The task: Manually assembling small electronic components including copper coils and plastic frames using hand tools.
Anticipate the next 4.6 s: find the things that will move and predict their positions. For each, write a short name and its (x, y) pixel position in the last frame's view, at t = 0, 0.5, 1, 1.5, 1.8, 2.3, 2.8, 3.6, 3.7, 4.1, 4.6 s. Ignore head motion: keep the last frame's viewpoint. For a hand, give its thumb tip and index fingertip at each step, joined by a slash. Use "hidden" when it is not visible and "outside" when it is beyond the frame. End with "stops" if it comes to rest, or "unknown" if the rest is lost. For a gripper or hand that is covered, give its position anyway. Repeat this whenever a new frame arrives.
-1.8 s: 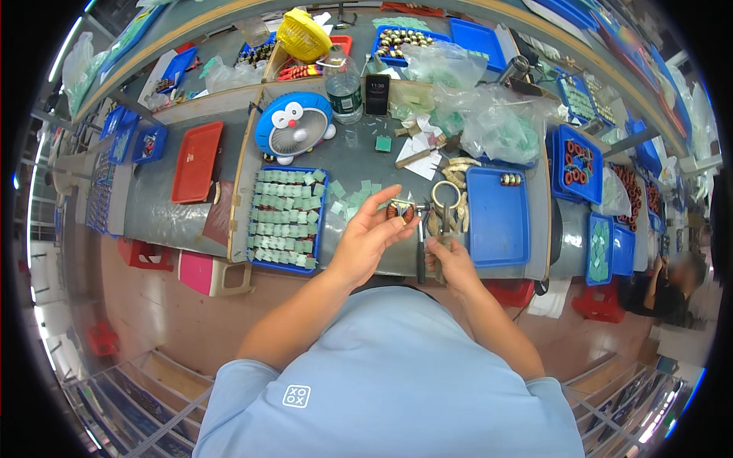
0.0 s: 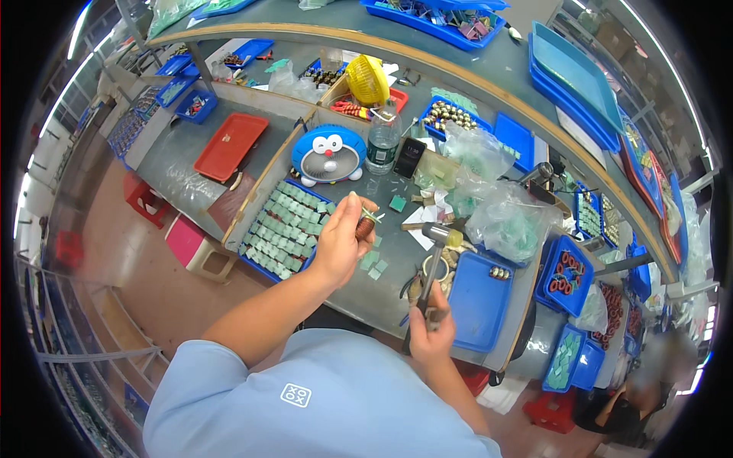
copper coil with green base: (366, 224) (380, 210) (383, 217) (368, 231) (365, 235) (357, 223) (354, 237) (382, 248) (381, 251) (388, 260) (401, 295)
small hammer: (432, 269) (447, 262) (457, 259) (425, 265) (421, 277) (409, 310) (414, 267) stops
pliers with tape-wrapped handles: (433, 318) (433, 315) (470, 327) (448, 344) (445, 343) (428, 303) (410, 277) (408, 270) (406, 273) (412, 279) (430, 300)
left hand: (352, 198)/(375, 210) (362, 172)/(388, 187) (359, 179)/(393, 194) (347, 191)/(394, 195) (345, 196)/(391, 199) (371, 227)/(364, 207) (360, 264)/(365, 223) (365, 264)/(389, 227) (367, 264)/(390, 230) (372, 268)/(399, 241) (382, 311)/(395, 255)
right hand: (414, 306)/(430, 283) (416, 307)/(438, 278) (437, 317)/(458, 286) (423, 334)/(442, 300) (420, 332)/(432, 301) (414, 316)/(419, 300) (398, 272)/(398, 265) (382, 271)/(384, 255) (381, 274)/(384, 259) (388, 280)/(390, 263) (395, 308)/(406, 281)

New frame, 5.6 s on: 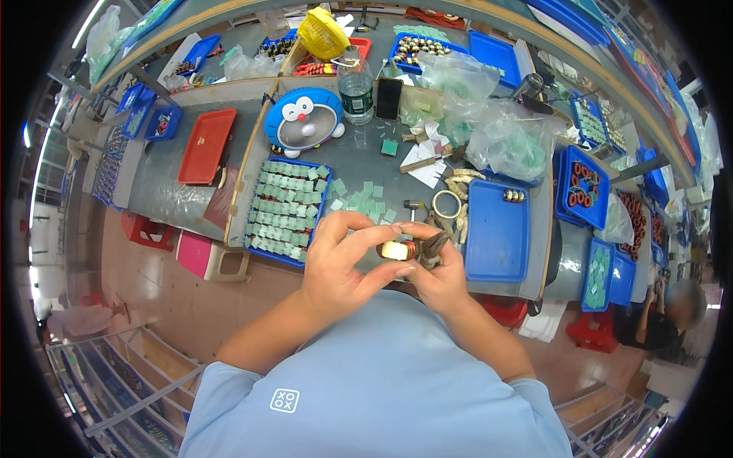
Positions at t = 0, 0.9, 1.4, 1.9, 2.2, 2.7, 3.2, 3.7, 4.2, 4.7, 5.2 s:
copper coil with green base: (396, 250) (401, 224) (429, 229) (411, 217) (409, 219) (402, 219) (382, 221) (363, 210) (346, 227) (344, 244) (335, 255)
pliers with tape-wrapped handles: (431, 248) (418, 240) (409, 269) (430, 237) (443, 242) (444, 241) (445, 246) (432, 246) (426, 241) (438, 227) (434, 228)
left hand: (405, 269)/(392, 230) (363, 230)/(370, 205) (379, 230)/(390, 210) (400, 236)/(405, 203) (386, 236)/(397, 197) (394, 250)/(396, 196) (359, 214)/(390, 212) (333, 195)/(381, 212) (320, 211)/(361, 225) (321, 229)/(359, 231) (313, 231)/(351, 254)
right hand: (398, 263)/(400, 232) (407, 240)/(397, 230) (443, 238)/(403, 233) (417, 237)/(418, 218) (409, 243)/(416, 221) (404, 244)/(412, 227) (407, 249)/(417, 226) (404, 250)/(414, 229) (402, 250)/(411, 234) (433, 237)/(442, 229) (434, 233)/(438, 227)

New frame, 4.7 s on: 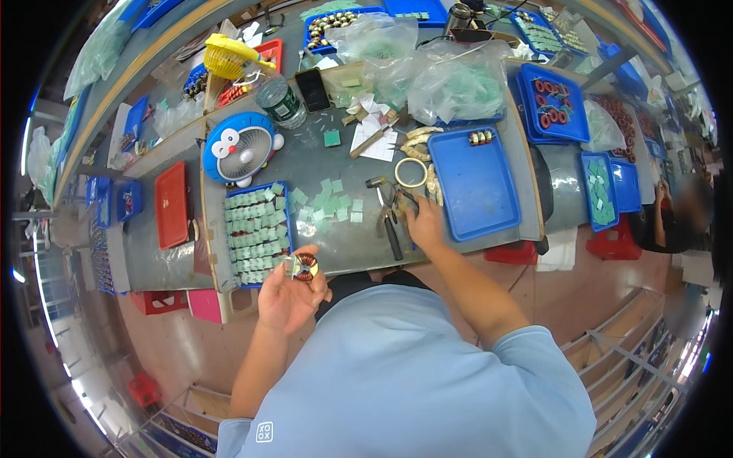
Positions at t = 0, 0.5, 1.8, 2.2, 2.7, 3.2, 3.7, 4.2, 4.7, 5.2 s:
copper coil with green base: (301, 267) (297, 280) (298, 236) (305, 234) (293, 234) (293, 234) (288, 236) (287, 243) (292, 250) (301, 294)
cutters with black and red handles: hidden hidden (408, 274) (353, 229) (326, 229) (324, 228) (323, 230) (325, 238) (384, 207) (403, 237)
left hand: (274, 262)/(312, 248) (273, 262)/(316, 271) (273, 225)/(308, 218) (274, 226)/(312, 209) (279, 239)/(297, 206) (285, 244)/(296, 208) (263, 243)/(294, 206) (274, 257)/(291, 210) (293, 259)/(301, 232) (318, 294)/(307, 285)
right hand: (408, 211)/(415, 199) (410, 204)/(412, 196) (405, 285)/(400, 268) (358, 249)/(354, 213) (339, 245)/(328, 206) (336, 243)/(337, 217) (330, 245)/(329, 209) (330, 253)/(329, 223) (375, 224)/(377, 217) (404, 253)/(408, 250)

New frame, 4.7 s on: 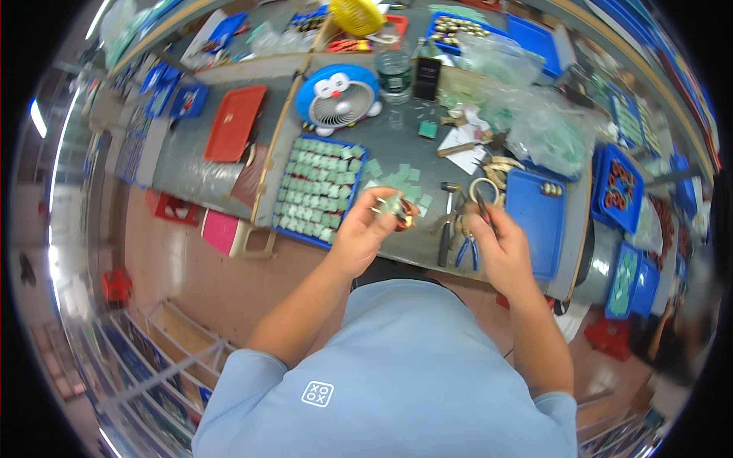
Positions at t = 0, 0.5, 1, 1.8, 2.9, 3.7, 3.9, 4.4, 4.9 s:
copper coil with green base: (396, 211) (348, 259) (338, 245) (443, 241) hidden (517, 178) stops
copper coil with pale tape: (546, 188) (546, 188) (546, 188) (546, 188) hidden (451, 241) (426, 235) (351, 203) (335, 198)
cutters with black and red handles: (482, 211) (464, 246) (459, 242) (477, 231) stops
left hand: (388, 219)/(399, 199) (358, 266)/(350, 252) (341, 251)/(336, 243) (438, 257)/(449, 228) (420, 281)/(405, 263) (463, 258)/(451, 227) (442, 250)/(434, 224) (367, 216)/(355, 187) (336, 203)/(338, 189)
right hand: (472, 222)/(471, 216) (460, 260)/(462, 259) (451, 252)/(460, 248) (437, 242)/(436, 233) (537, 186)/(545, 178) (470, 234)/(472, 233) (451, 235)/(449, 228) (455, 249)/(465, 237) (440, 222)/(457, 216)

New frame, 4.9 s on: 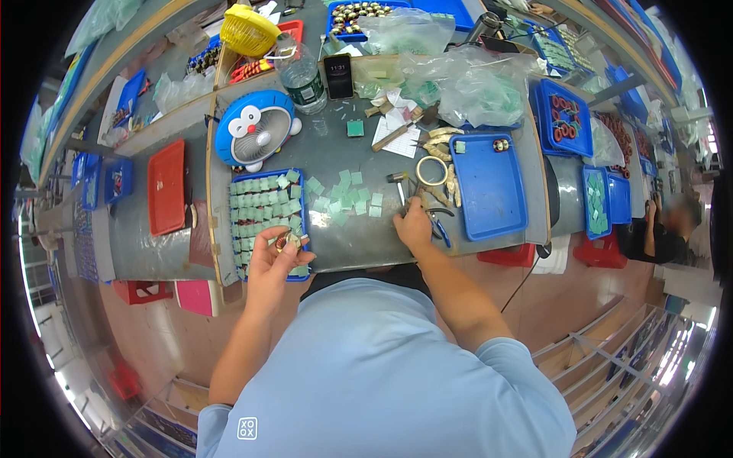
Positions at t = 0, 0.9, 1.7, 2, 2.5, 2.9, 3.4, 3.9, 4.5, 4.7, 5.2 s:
copper coil with pale tape: (286, 243) (343, 232) (311, 240) (295, 248) (305, 252) (309, 249) (298, 248) (302, 240) (332, 247) (352, 241) (365, 247)
pliers with tape-wrapped handles: (423, 197) (395, 194) (411, 232) (346, 240) (339, 248) (347, 244) (341, 243) (336, 242) (372, 242) (396, 229) (428, 239)
left hand: (289, 245)/(285, 229) (329, 230)/(330, 216) (302, 249)/(323, 224) (279, 256)/(304, 228) (285, 267)/(311, 241) (281, 281)/(312, 243) (254, 270)/(295, 248) (302, 267)/(290, 227) (353, 266)/(320, 233) (366, 258)/(337, 234) (362, 274)/(373, 236)
right hand: (396, 215)/(412, 203) (406, 211)/(401, 191) (404, 235)/(400, 216) (366, 258)/(359, 212) (361, 258)/(351, 223) (367, 253)/(359, 229) (370, 253)/(355, 227) (348, 251)/(351, 220) (398, 248)/(388, 222) (428, 234)/(419, 212) (441, 248)/(437, 215)

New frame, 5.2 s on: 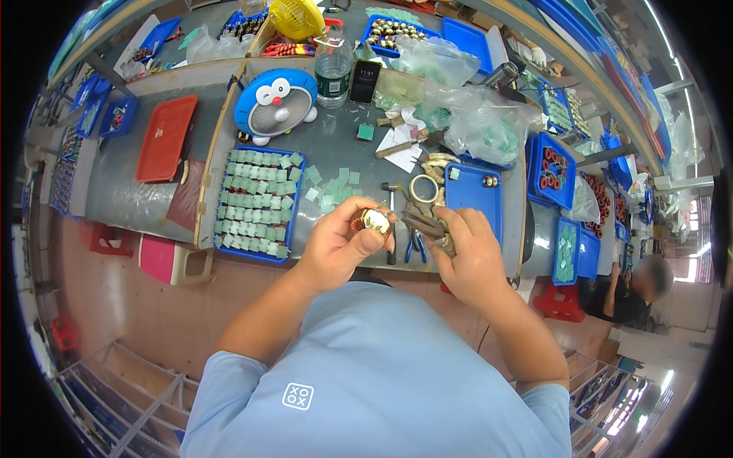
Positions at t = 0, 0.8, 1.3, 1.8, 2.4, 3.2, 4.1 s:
copper coil with pale tape: (373, 223) (389, 243) (393, 244) (400, 247) (398, 237) (374, 232) (359, 221)
pliers with tape-wrapped handles: (432, 227) (446, 232) (435, 238) (438, 250) (439, 239) (424, 226) (407, 225)
left hand: (375, 239)/(384, 215) (390, 250)/(403, 240) (389, 239)/(410, 246) (396, 243)/(409, 253) (397, 242)/(411, 237) (378, 254)/(374, 211) (347, 227)/(373, 216)
right hand: (435, 243)/(440, 211) (444, 248)/(450, 210) (442, 251)/(442, 215) (449, 255)/(444, 225) (446, 249)/(447, 218) (393, 239)/(389, 219) (407, 240)/(410, 206)

